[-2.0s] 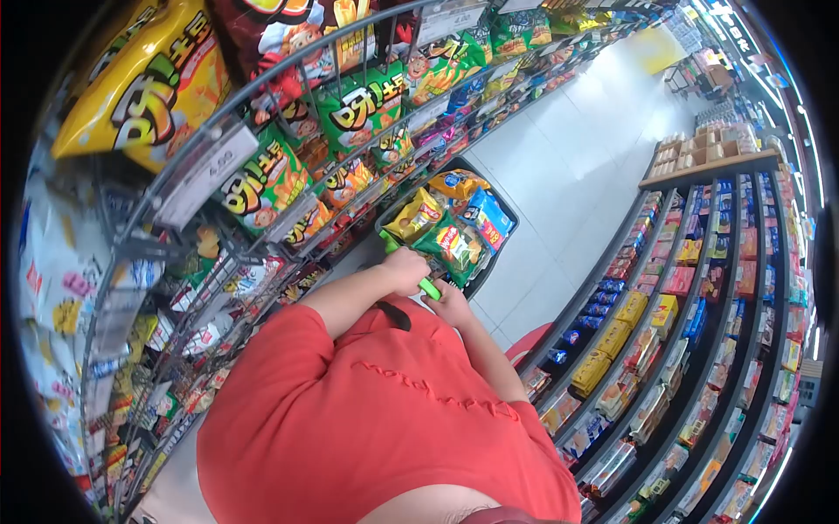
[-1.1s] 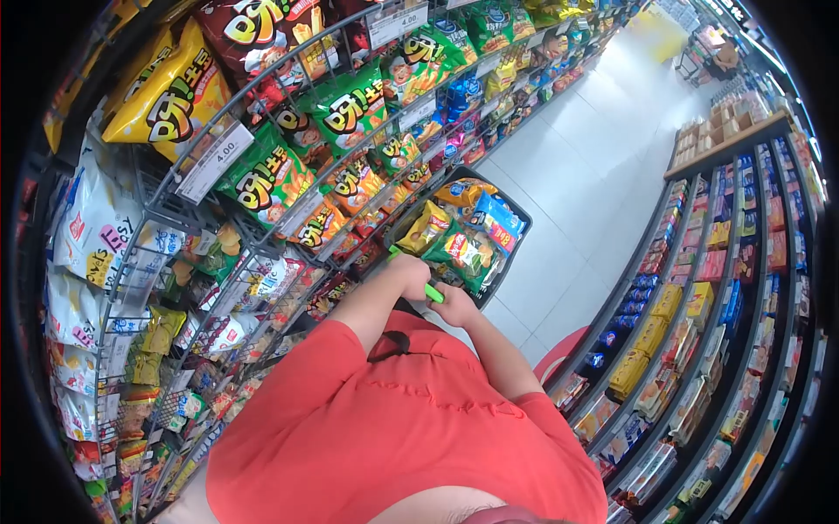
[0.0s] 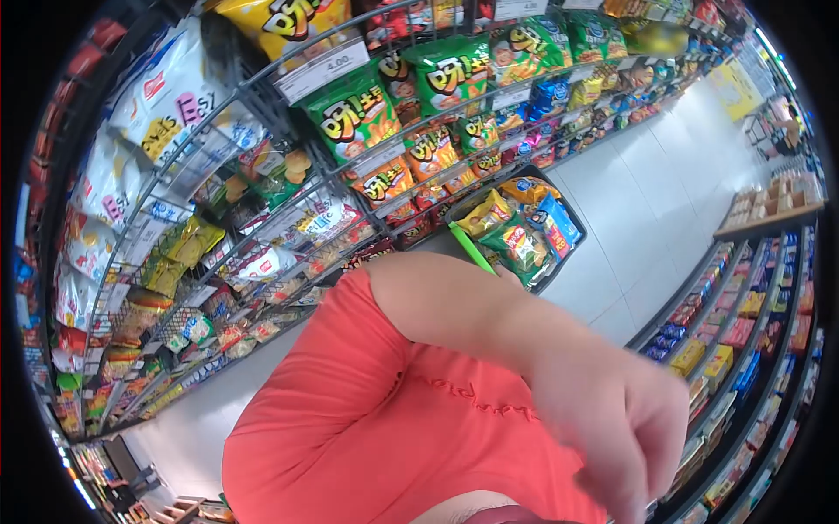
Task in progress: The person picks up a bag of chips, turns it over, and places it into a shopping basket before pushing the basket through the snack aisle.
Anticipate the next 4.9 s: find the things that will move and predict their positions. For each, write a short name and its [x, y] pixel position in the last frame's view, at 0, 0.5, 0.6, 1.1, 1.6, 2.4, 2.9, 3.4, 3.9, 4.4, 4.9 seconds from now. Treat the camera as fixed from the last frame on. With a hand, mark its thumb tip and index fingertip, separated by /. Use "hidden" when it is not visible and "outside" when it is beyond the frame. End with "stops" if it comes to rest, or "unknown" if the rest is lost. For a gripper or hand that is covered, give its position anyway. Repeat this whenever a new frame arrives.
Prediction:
black wheeled shopping basket with green handle, filled with snack bags: [519, 231] [521, 233] [519, 233] [522, 233] [518, 234] [512, 242] [509, 245] [512, 258] [493, 269] [443, 278] [445, 264]
left hand: [616, 517]/[588, 482] outside outside [481, 283]/[492, 260] [475, 286]/[483, 267] [465, 289]/[472, 280] [456, 286]/[460, 280] [435, 289]/[435, 284] [417, 303]/[419, 295] [381, 315]/[384, 297] [374, 259]/[368, 267]
right hand: [484, 286]/[489, 276] [485, 285]/[489, 278] [485, 285]/[489, 277] [483, 280]/[487, 272] [483, 288]/[488, 280] [473, 299]/[479, 292] [464, 298]/[469, 289] [442, 304]/[446, 296] [426, 314]/[432, 310] [383, 316]/[389, 309] [384, 329]/[392, 312]

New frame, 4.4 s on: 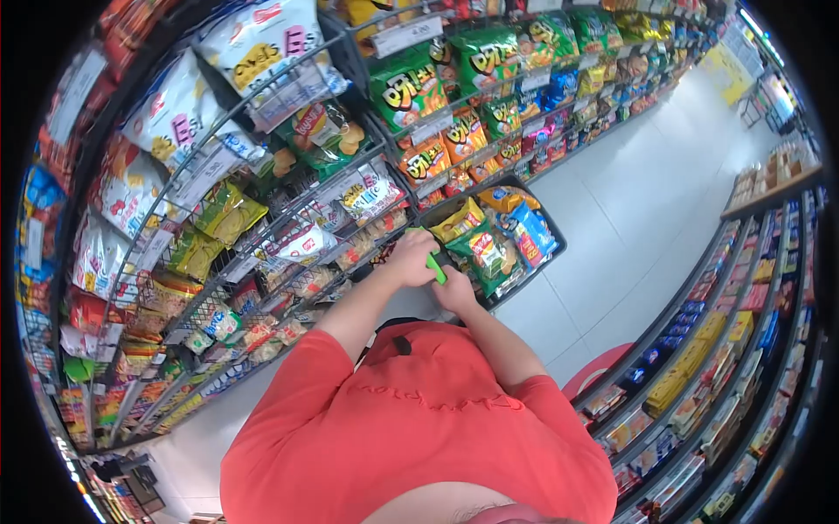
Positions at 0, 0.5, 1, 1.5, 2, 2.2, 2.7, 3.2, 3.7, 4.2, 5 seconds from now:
black wheeled shopping basket with green handle, filled with snack bags: [492, 240] [490, 231] [492, 225] [499, 228] [486, 229] [470, 231] [450, 236] [453, 225] [466, 222] [481, 233] [510, 247]
left hand: [434, 279]/[436, 262] [420, 231]/[414, 241] [414, 240]/[412, 250] [419, 240]/[412, 253] [424, 235]/[405, 233] [438, 267]/[433, 264] [421, 275]/[443, 268] [430, 271]/[433, 267] [430, 273]/[431, 268] [445, 292]/[445, 285] [468, 313]/[464, 305]
right hand: [434, 281]/[440, 275] [437, 294]/[442, 279] [511, 218]/[509, 216] [494, 151]/[489, 148] [462, 264]/[461, 255] [439, 288]/[435, 274] [434, 288]/[434, 281] [438, 285]/[439, 279] [438, 285]/[443, 277] [448, 302]/[455, 296] unknown

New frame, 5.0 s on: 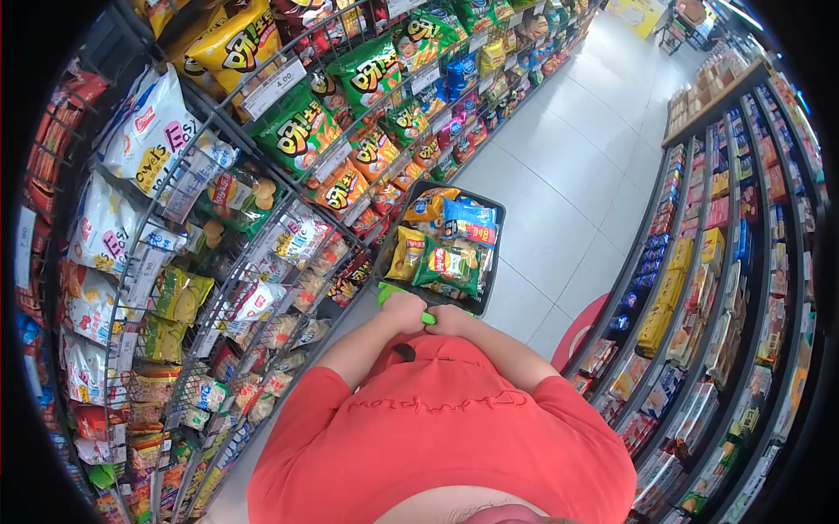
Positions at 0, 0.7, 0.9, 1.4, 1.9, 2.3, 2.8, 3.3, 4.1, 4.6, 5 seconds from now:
black wheeled shopping basket with green handle, filled with snack bags: [443, 249] [436, 248] [433, 245] [432, 236] [438, 225] [458, 212] [488, 180] [499, 153] [514, 121] [528, 117] [521, 117]
left hand: [421, 323]/[416, 317] [420, 323]/[415, 315] [419, 321]/[415, 314] [413, 308]/[411, 302] [412, 297]/[411, 291] [423, 281]/[419, 277] [444, 240]/[439, 237] [460, 204]/[456, 202] [491, 162]/[487, 162] [512, 154]/[501, 155] [509, 159]/[501, 159]

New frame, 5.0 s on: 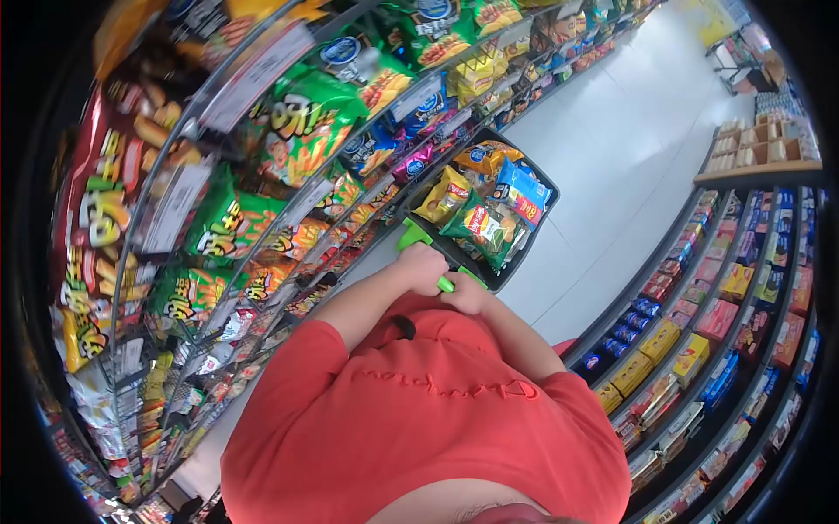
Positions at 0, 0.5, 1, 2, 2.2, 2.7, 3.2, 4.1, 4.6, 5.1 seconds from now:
black wheeled shopping basket with green handle, filled with snack bags: [482, 208] [430, 244] [394, 275] [404, 311] [399, 313] [363, 313] [359, 314] stops
left hand: [438, 286]/[430, 278] [403, 313]/[404, 303] [376, 349]/[375, 336] [388, 363]/[382, 353] [385, 366]/[381, 356] [354, 363]/[358, 357] [343, 361]/[345, 356] stops
right hand: [441, 298]/[438, 285] [414, 320]/[419, 311] [388, 348]/[391, 340] [401, 371]/[400, 362] [399, 373]/[400, 365] [372, 378]/[381, 373] [362, 369]/[373, 365] [358, 371]/[367, 367] stops

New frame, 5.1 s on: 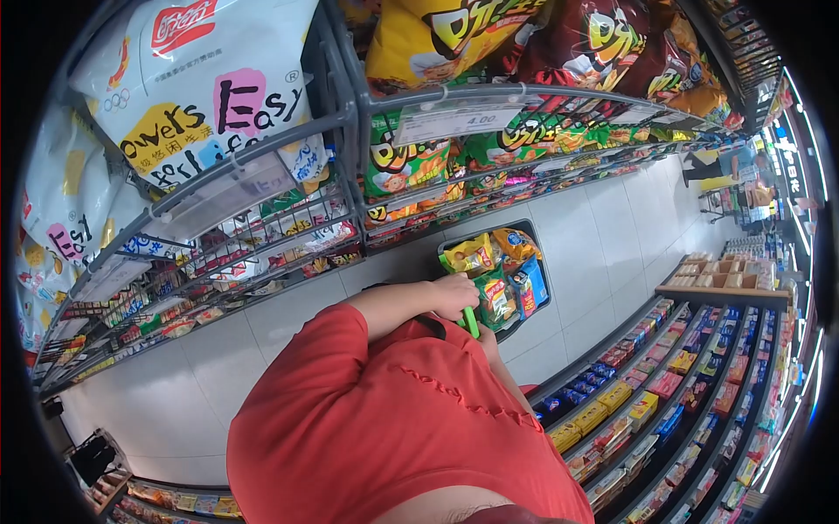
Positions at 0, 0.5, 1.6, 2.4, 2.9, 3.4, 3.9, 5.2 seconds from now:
black wheeled shopping basket with green handle, filled with snack bags: [496, 278] [496, 276] [497, 276] [499, 274] [497, 275] [497, 274] [498, 274] [525, 291]

